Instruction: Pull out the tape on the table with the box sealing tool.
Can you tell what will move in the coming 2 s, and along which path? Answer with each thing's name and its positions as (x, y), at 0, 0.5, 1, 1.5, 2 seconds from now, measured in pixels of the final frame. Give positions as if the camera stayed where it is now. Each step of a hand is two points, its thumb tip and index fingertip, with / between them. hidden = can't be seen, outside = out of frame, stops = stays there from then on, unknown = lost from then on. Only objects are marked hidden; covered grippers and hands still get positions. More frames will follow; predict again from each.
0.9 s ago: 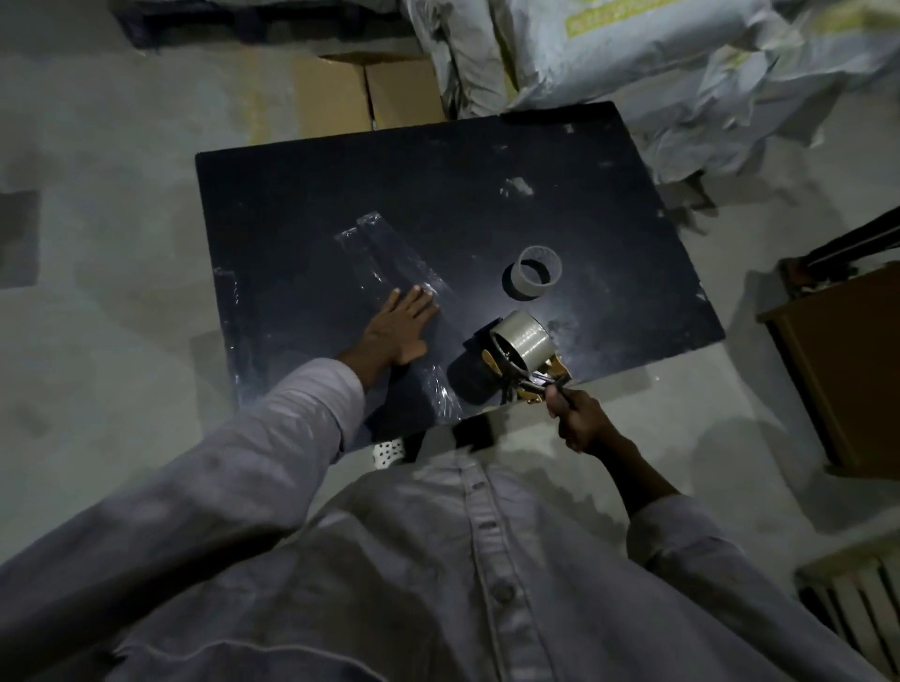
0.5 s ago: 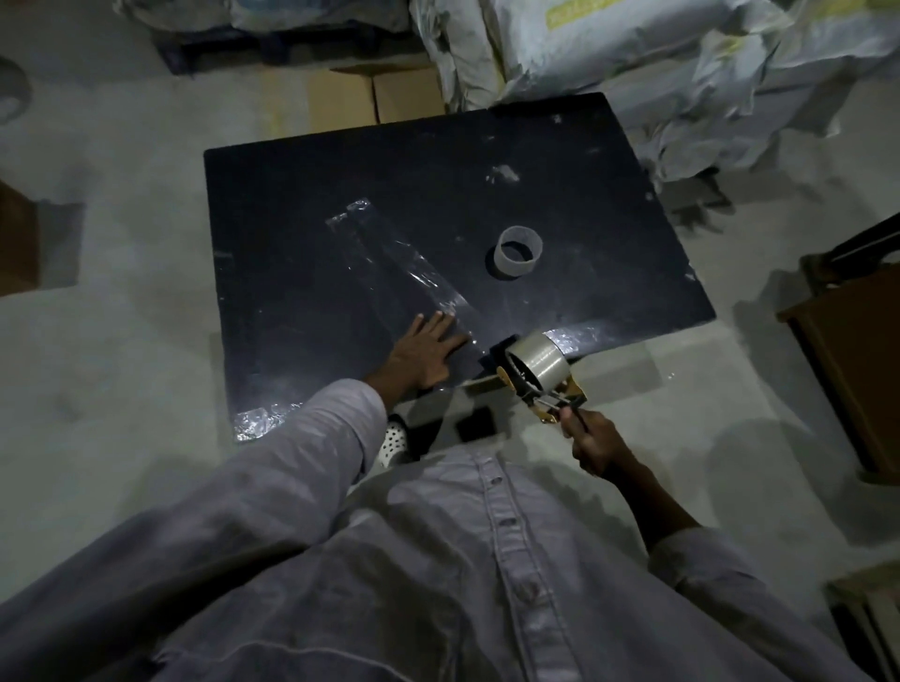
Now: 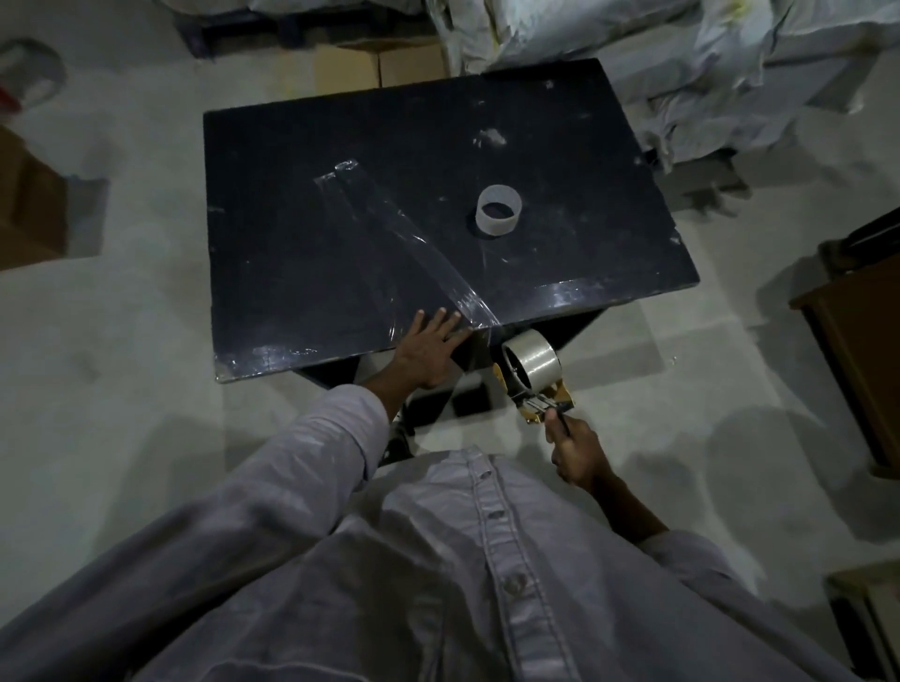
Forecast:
yellow and black tape dispenser with clear tape roll: (534, 377) (531, 363) (558, 395) (534, 331) (439, 277)
left hand: (450, 355)/(468, 317) (452, 365)/(470, 316) (456, 363)/(464, 309) (445, 349)/(433, 288) (388, 325)/(350, 274)
right hand: (552, 404)/(555, 441) (543, 377)/(537, 419) (565, 419)/(552, 454) (541, 368)/(553, 384) (452, 307)/(488, 302)

